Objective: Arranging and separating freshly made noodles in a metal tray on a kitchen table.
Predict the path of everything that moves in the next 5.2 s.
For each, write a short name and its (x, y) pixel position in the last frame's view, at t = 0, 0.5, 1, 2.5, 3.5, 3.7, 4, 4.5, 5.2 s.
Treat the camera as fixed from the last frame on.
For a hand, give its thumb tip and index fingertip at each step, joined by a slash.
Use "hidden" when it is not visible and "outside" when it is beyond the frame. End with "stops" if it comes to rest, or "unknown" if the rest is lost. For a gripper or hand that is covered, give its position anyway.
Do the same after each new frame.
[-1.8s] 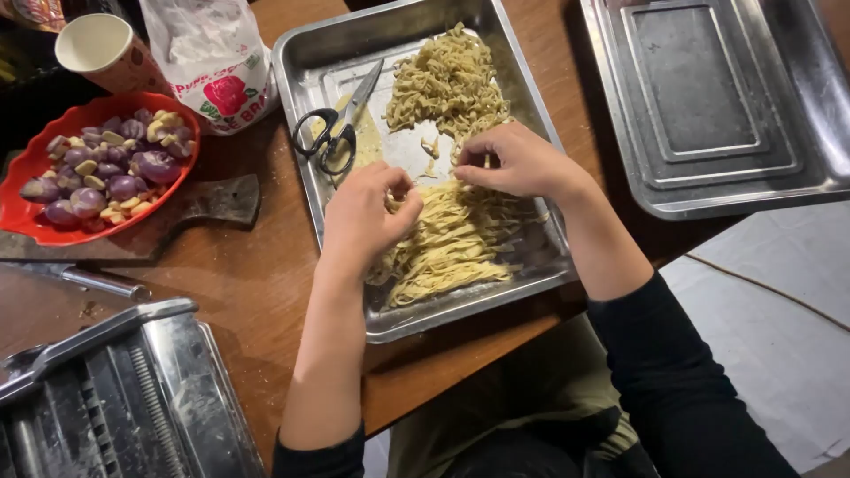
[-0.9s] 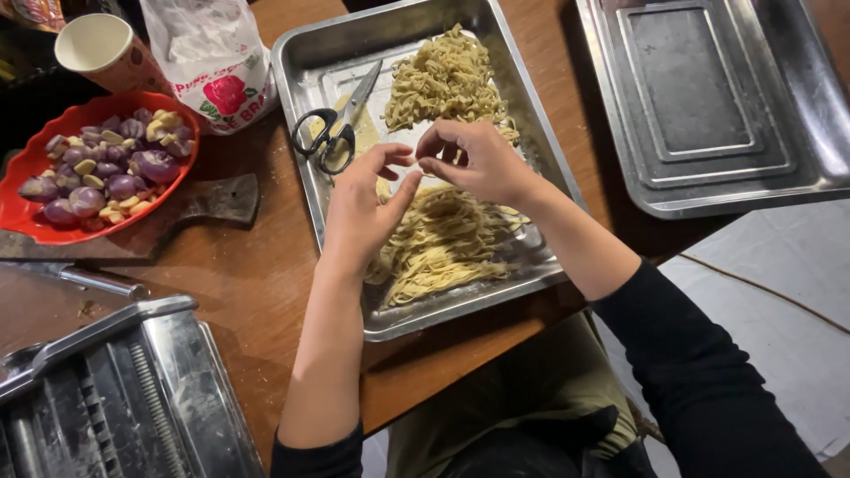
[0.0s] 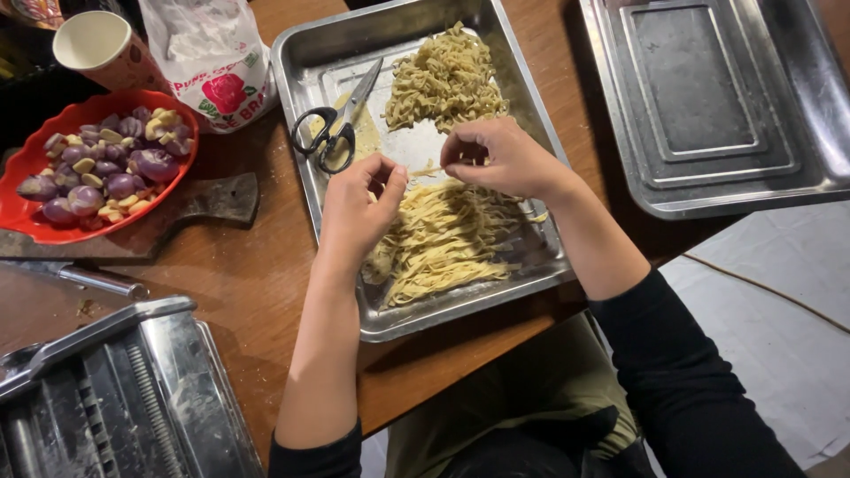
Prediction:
left hand: (401, 171)/(404, 184) (397, 179)/(400, 173) (404, 176)/(404, 172) (408, 195)/(404, 197) (400, 184)/(401, 181) (399, 204)/(398, 200) (404, 244)/(402, 240) (457, 234)/(453, 225) (422, 232)/(422, 225)
right hand: (446, 171)/(441, 168) (495, 128)/(483, 114) (468, 143)/(474, 133) (470, 153)/(474, 147) (471, 158)/(470, 152) (474, 169)/(473, 162) (471, 201)/(475, 186) (454, 223)/(454, 217) (489, 211)/(496, 204)

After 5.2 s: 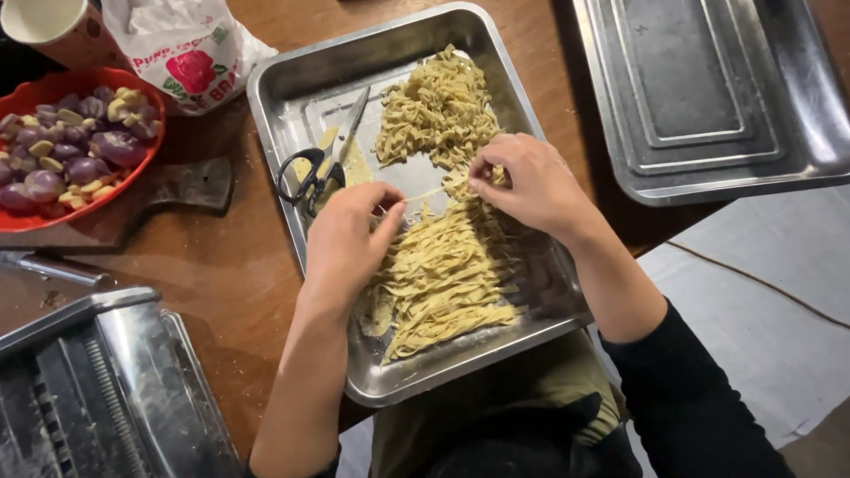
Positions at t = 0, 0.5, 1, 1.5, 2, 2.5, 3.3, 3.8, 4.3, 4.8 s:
left hand: (403, 210)/(402, 204) (398, 232)/(403, 225) (401, 235)/(394, 235) (409, 212)/(410, 204) (433, 230)/(436, 216) (407, 230)/(405, 229) (437, 223)/(435, 190) (407, 227)/(406, 224) (407, 210)/(405, 205) (435, 224)/(437, 213)
right hand: (472, 190)/(478, 182) (472, 182)/(478, 188) (468, 193)/(470, 185) (467, 195)/(473, 184) (431, 207)/(427, 202) (452, 211)/(456, 206) (430, 202)/(426, 197) (462, 196)/(455, 198) (464, 187)/(471, 177) (436, 204)/(430, 200)

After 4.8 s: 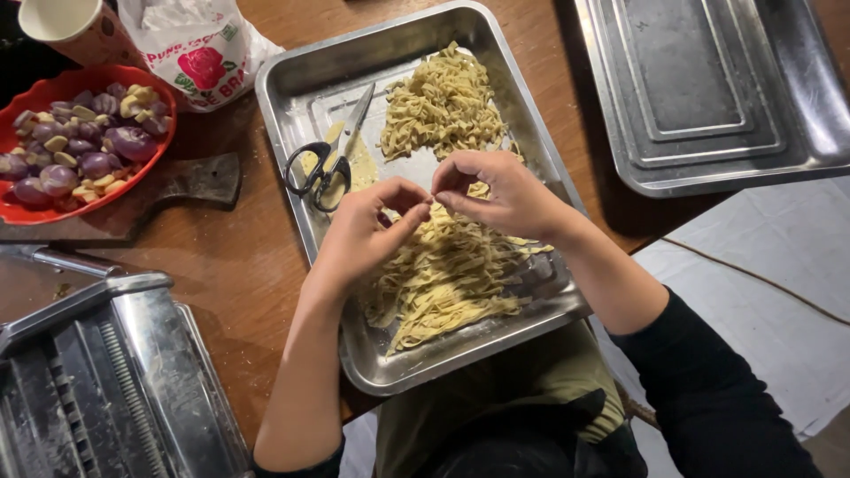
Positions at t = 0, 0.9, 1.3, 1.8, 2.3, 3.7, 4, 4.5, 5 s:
noodle strand: hidden hidden hidden (448, 186) (429, 192) hidden hidden hidden hidden
noodle strand: hidden hidden hidden hidden hidden hidden (446, 178) (440, 195) hidden
left hand: (435, 215)/(437, 204) (409, 199)/(412, 195) (403, 211)/(405, 207) (432, 206)/(429, 184) (420, 205)/(419, 200) (400, 197)/(395, 202) (416, 198)/(412, 179) (426, 213)/(428, 202) (408, 212)/(400, 213)
right hand: (435, 194)/(430, 191) (438, 192)/(438, 190) (478, 195)/(476, 177) (451, 185)/(442, 179) (432, 198)/(428, 189) (466, 176)/(476, 168) (453, 168)/(449, 167) (454, 180)/(450, 178) (485, 163)/(481, 153)

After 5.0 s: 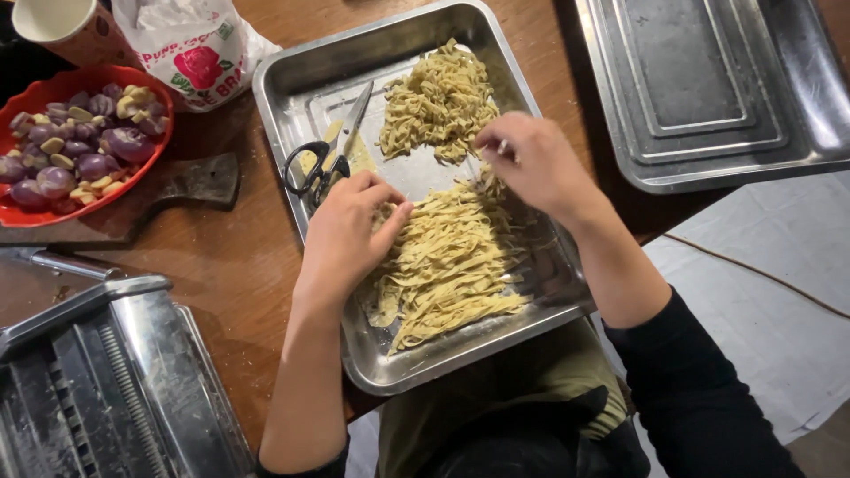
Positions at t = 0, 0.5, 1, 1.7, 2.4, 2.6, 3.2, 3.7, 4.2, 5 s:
noodle strand: hidden hidden hidden hidden hidden (471, 169) (425, 192) (425, 194) hidden hidden
left hand: (408, 209)/(400, 211) (405, 206)/(403, 203) (439, 218)/(438, 190) (396, 207)/(401, 205) (395, 200)/(405, 192) (402, 198)/(410, 185) (425, 198)/(422, 186) (412, 207)/(410, 198) (408, 199)/(403, 203) (411, 205)/(413, 194)
right hand: (484, 160)/(481, 150) (497, 173)/(501, 166) (441, 188)/(438, 183) (452, 181)/(447, 173) (494, 167)/(501, 156) (470, 162)/(470, 152) (423, 194)/(426, 191) (441, 190)/(441, 186) (493, 162)/(494, 152) (448, 193)/(448, 187)

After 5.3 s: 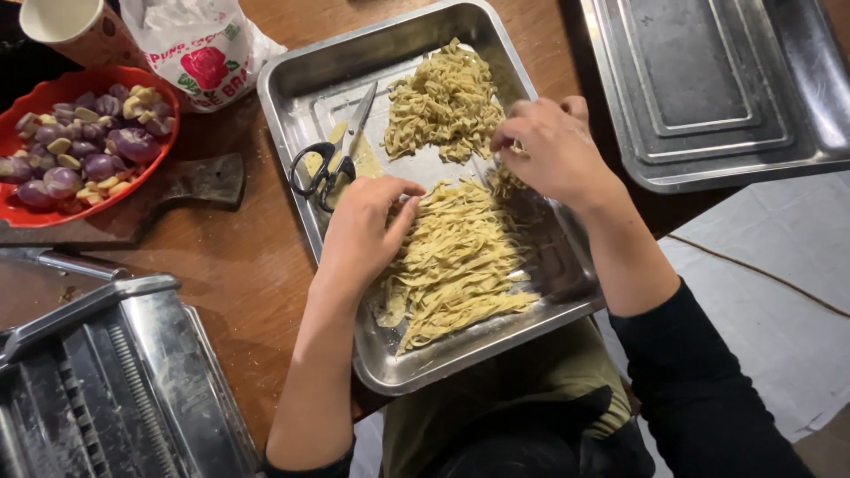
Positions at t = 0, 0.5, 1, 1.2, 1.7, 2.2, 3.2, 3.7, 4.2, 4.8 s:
noodle strand: hidden (495, 179) (439, 196) (438, 193) (439, 191) hidden hidden hidden hidden hidden
left hand: (416, 205)/(421, 197) (417, 205)/(422, 197) (452, 219)/(451, 186) (438, 208)/(441, 198) (416, 208)/(415, 203) (411, 198)/(415, 195) (412, 188)/(419, 176) (423, 197)/(424, 174) (421, 193)/(422, 184) (408, 190)/(416, 175)
right hand: (499, 161)/(505, 154) (491, 175)/(498, 165) (444, 189)/(435, 174) (446, 182)/(439, 168) (460, 175)/(459, 163) (501, 182)/(500, 169) (451, 175)/(444, 172) (425, 203)/(432, 192) (427, 192)/(434, 189) (440, 177)/(437, 183)

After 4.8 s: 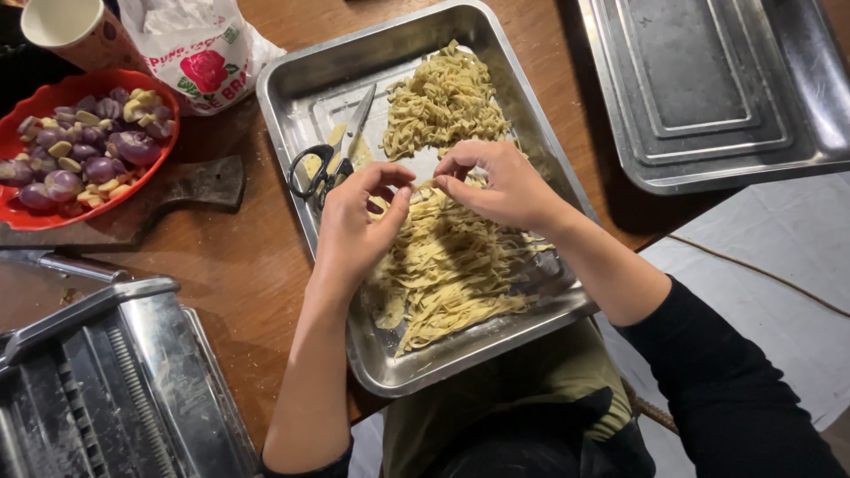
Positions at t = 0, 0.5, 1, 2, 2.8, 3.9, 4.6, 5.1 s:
left hand: (406, 192)/(415, 177) (407, 214)/(407, 217) (417, 199)/(413, 186) (395, 189)/(409, 181) (391, 178)/(401, 165) (404, 206)/(404, 208) (416, 223)/(422, 214) (434, 210)/(435, 199)
right hand: (438, 178)/(435, 185) (440, 195)/(448, 188) (435, 188)/(434, 185) (461, 168)/(452, 156) (465, 160)/(464, 141) (487, 160)/(485, 154) (473, 164)/(475, 157) (440, 201)/(429, 198)

